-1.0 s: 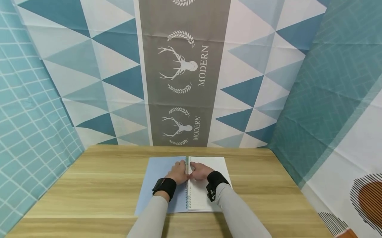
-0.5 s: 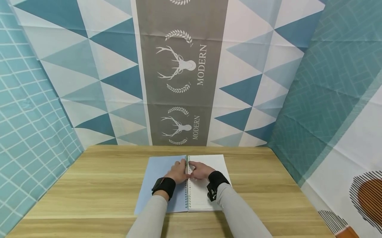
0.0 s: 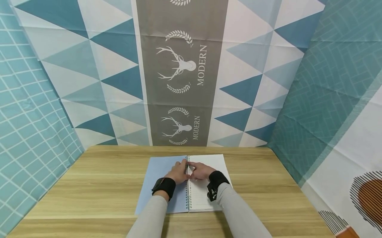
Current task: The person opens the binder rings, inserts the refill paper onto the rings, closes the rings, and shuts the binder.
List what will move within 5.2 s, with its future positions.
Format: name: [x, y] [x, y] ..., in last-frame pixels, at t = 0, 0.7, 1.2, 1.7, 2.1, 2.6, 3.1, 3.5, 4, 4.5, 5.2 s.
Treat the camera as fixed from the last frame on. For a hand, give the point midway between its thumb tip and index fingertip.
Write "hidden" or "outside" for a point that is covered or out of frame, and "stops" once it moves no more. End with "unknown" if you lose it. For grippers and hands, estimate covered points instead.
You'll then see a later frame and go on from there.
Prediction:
left hand: [187, 172] [185, 169] [185, 167] [185, 167] [185, 167] [185, 167] [186, 183] [185, 195] [187, 204] [176, 205] [159, 184]
right hand: [185, 171] [184, 170] [187, 167] [186, 167] [186, 167] [185, 167] [183, 187] [182, 207] [181, 208] [183, 205] [183, 203]

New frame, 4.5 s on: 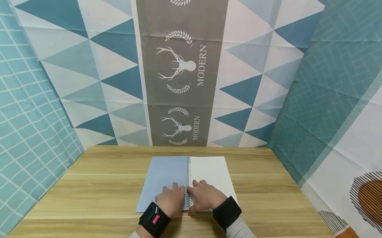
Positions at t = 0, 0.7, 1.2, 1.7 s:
light blue ring binder: [188, 183] [190, 181] [204, 179] [213, 180]
left hand: [176, 205] [159, 184] [200, 178] [201, 206]
right hand: [183, 205] [183, 203] [213, 156] [222, 169]

